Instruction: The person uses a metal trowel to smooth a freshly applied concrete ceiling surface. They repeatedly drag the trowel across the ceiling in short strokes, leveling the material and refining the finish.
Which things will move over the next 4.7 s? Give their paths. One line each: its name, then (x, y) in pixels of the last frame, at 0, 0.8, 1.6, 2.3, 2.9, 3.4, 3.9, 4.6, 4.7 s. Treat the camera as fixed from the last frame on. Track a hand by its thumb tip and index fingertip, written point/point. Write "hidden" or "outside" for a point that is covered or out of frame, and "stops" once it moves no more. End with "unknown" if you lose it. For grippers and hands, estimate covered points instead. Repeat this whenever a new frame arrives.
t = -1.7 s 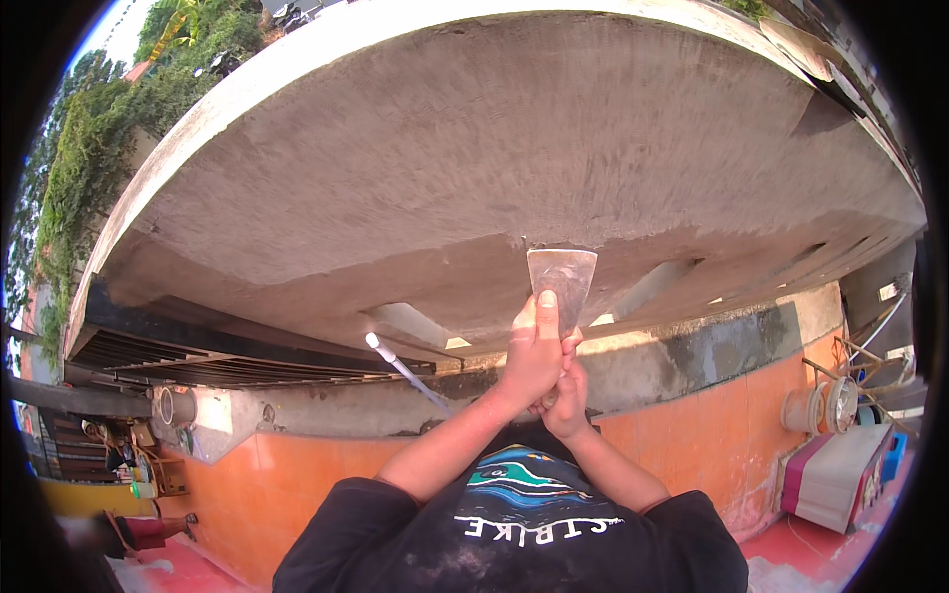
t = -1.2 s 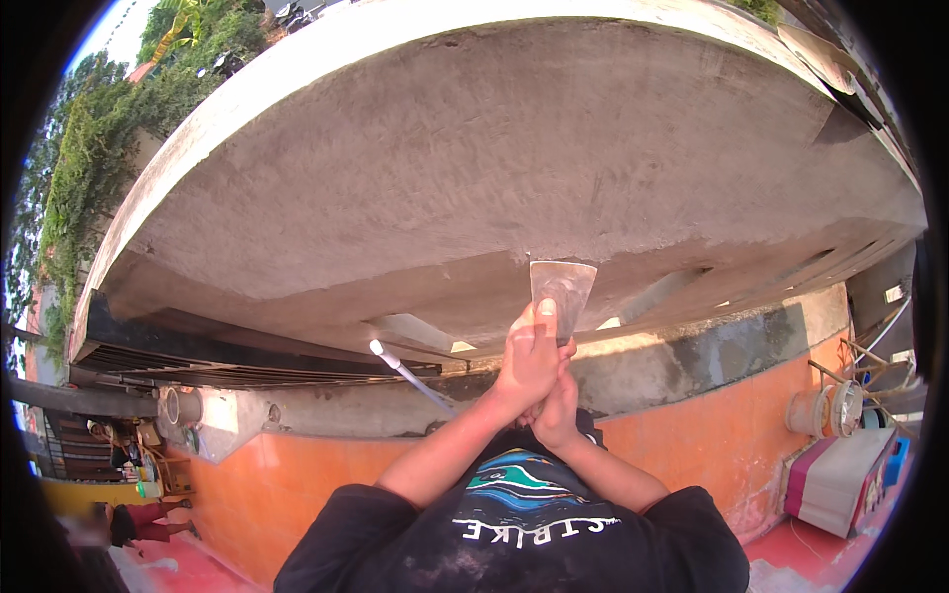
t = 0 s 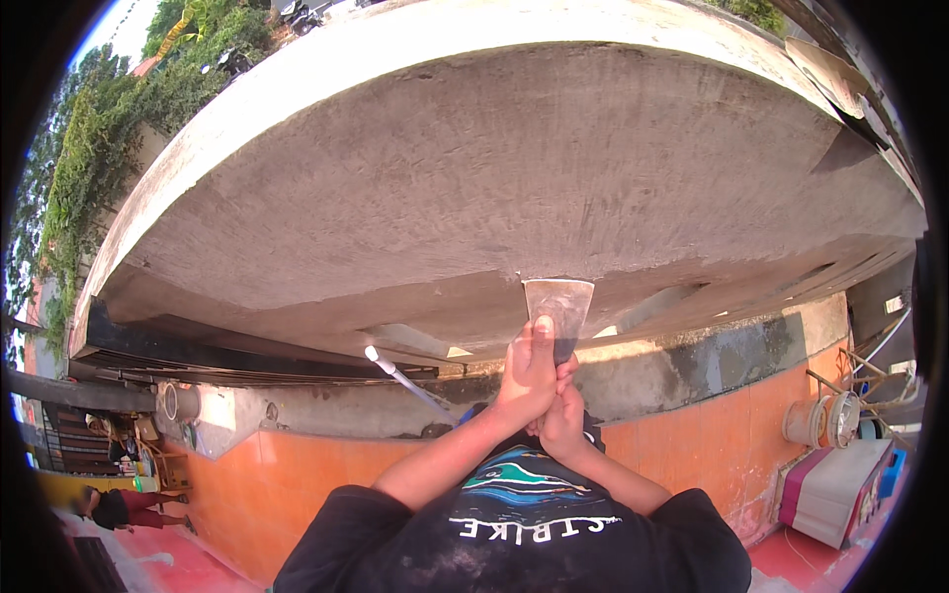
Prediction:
metal scraper trowel with wooden handle: (559, 320) (558, 319) (599, 303) (569, 312) (565, 314) (566, 325) (550, 317) (568, 328) (559, 318)
left hand: (545, 305)/(560, 343) (546, 312)/(562, 336) (574, 292)/(605, 314) (549, 295)/(580, 322) (545, 298)/(572, 330) (544, 312)/(574, 341) (534, 308)/(554, 336) (555, 318)/(579, 342) (544, 313)/(569, 336)
right hand: (548, 382)/(537, 380) (550, 381)/(543, 387) (603, 367)/(587, 374) (573, 365)/(559, 369) (559, 367)/(551, 373) (567, 388)/(558, 393) (545, 378)/(534, 382) (568, 388)/(552, 396) (560, 383)/(544, 391)

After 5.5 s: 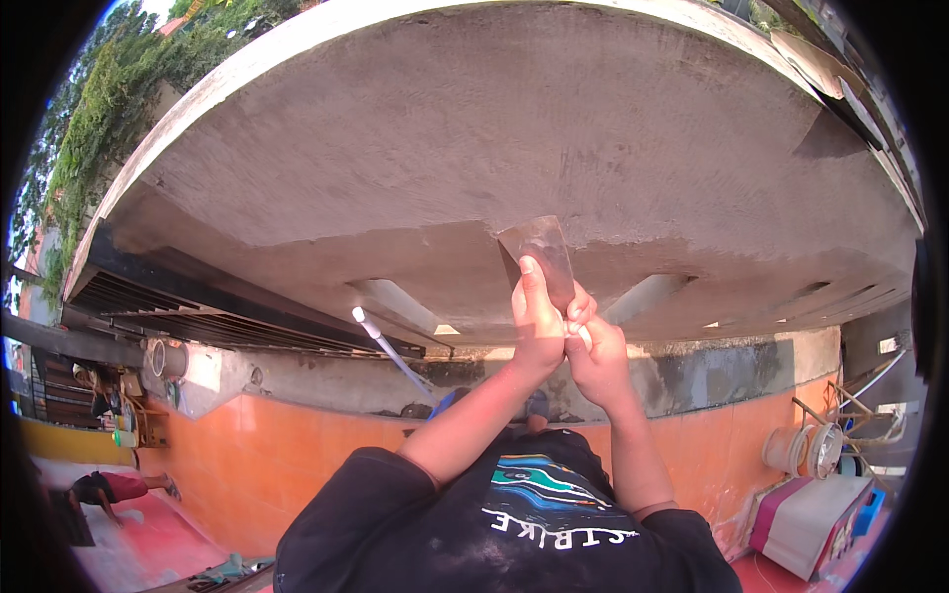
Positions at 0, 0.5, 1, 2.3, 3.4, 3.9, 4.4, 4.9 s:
metal scraper trowel with wooden handle: (550, 273) (542, 282) (534, 259) (537, 283) (497, 242) (535, 279) (540, 276) (492, 195)
left hand: (520, 252)/(565, 286) (523, 265)/(550, 298) (504, 240)/(547, 276) (516, 264)/(543, 297) (461, 219)/(518, 254) (511, 260)/(544, 291) (511, 251)/(549, 285) (444, 195)/(513, 238)
right hand: (564, 329)/(561, 329) (539, 345)/(529, 351) (534, 327)/(527, 339) (523, 340)/(520, 352) (514, 302)/(516, 317) (532, 338)/(523, 350) (532, 339)/(527, 351) (505, 292)/(502, 295)

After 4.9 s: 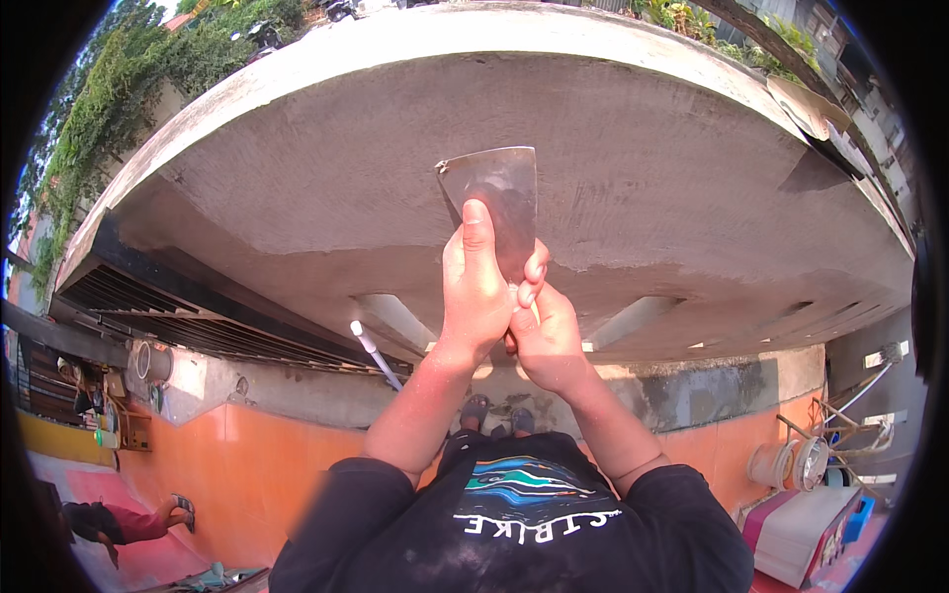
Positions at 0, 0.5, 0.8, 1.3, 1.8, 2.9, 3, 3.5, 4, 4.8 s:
metal scraper trowel with wooden handle: (504, 219) (576, 316) (580, 309) (507, 286) (590, 308) (510, 291) (544, 302) (526, 294) (596, 305) (593, 304)
left hand: (466, 218)/(524, 260) (565, 313)/(584, 336) (566, 302)/(594, 335) (486, 285)/(544, 316) (568, 300)/(613, 336) (495, 292)/(557, 324) (522, 297)/(579, 335) (511, 291)/(565, 327) (574, 299)/(622, 344) (568, 294)/(617, 340)
right hand: (510, 310)/(507, 313) (568, 368)/(548, 370) (580, 360)/(575, 354) (539, 349)/(538, 348) (606, 361)/(604, 366) (554, 349)/(555, 346) (570, 359)/(572, 358) (562, 342)/(567, 342) (610, 361)/(612, 365) (605, 355)/(608, 355)

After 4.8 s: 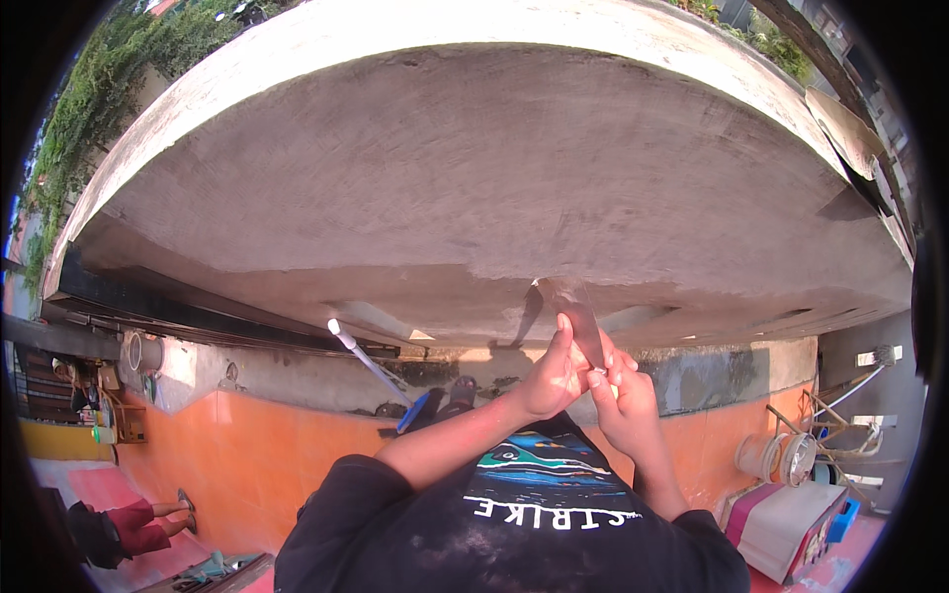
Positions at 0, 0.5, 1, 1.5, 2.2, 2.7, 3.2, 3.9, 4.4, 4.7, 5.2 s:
metal scraper trowel with wooden handle: (578, 320) (521, 312) (479, 303) (569, 320) (536, 359) (550, 344) (512, 325) (508, 322) (506, 320) (493, 299) (511, 320)
left hand: (551, 310)/(602, 363) (495, 307)/(555, 351) (459, 304)/(525, 340) (540, 314)/(589, 359) (491, 344)/(490, 337) (473, 359)/(476, 367) (492, 346)/(516, 355) (494, 347)/(514, 365) (491, 346)/(513, 360) (478, 328)/(505, 347) (500, 351)/(520, 369)
right hand: (589, 376)/(592, 374) (542, 362)/(549, 358) (521, 355)/(528, 349) (565, 370)/(564, 382) (554, 401)/(551, 421) (549, 403)/(537, 396) (503, 383)/(488, 369) (493, 379)/(484, 366) (493, 375)/(478, 369) (485, 355)/(476, 347) (500, 378)/(487, 372)

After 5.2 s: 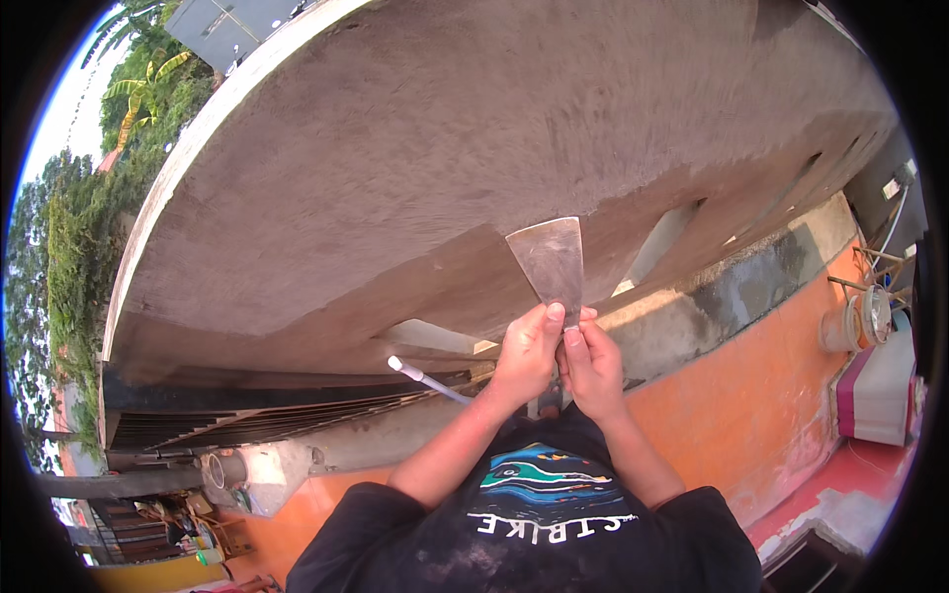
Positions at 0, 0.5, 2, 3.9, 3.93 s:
metal scraper trowel with wooden handle: (556, 273) (553, 271) (517, 195) (553, 291) (553, 303)
left hand: (558, 304)/(586, 318) (552, 300)/(577, 314) (515, 266)/(554, 276) (541, 326)/(568, 325) (540, 340)/(567, 337)
right hand: (570, 332)/(555, 334) (561, 327)/(548, 322) (544, 293)/(523, 293) (573, 341)/(538, 344) (575, 350)/(540, 353)

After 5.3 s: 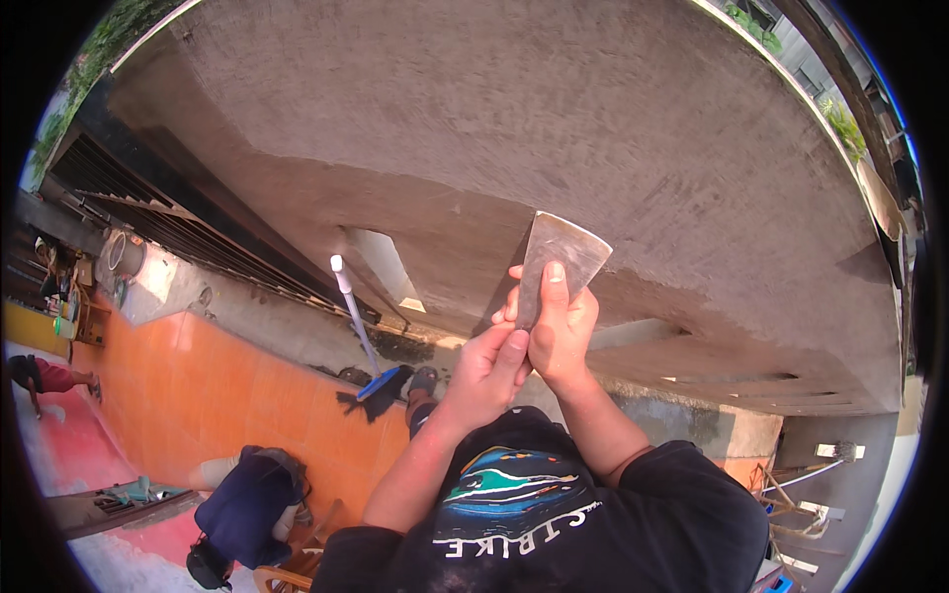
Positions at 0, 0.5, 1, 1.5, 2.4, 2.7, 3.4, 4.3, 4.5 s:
metal scraper trowel with wooden handle: (552, 274) (582, 246) (547, 271) (596, 227) (540, 264) (548, 267) (572, 269) (541, 277) (541, 273)
left hand: (519, 333)/(528, 358) (541, 322)/(546, 353) (522, 331)/(529, 361) (548, 304)/(554, 329) (508, 322)/(510, 349) (518, 331)/(529, 335) (540, 330)/(543, 358) (518, 342)/(531, 360) (517, 336)/(528, 354)
right hand: (560, 261)/(518, 274) (592, 235)/(535, 247) (552, 258)/(515, 277) (604, 217)/(547, 234) (553, 251)/(504, 271) (559, 254)/(512, 272) (575, 249)/(529, 272) (538, 265)/(503, 293) (538, 260)/(504, 285)

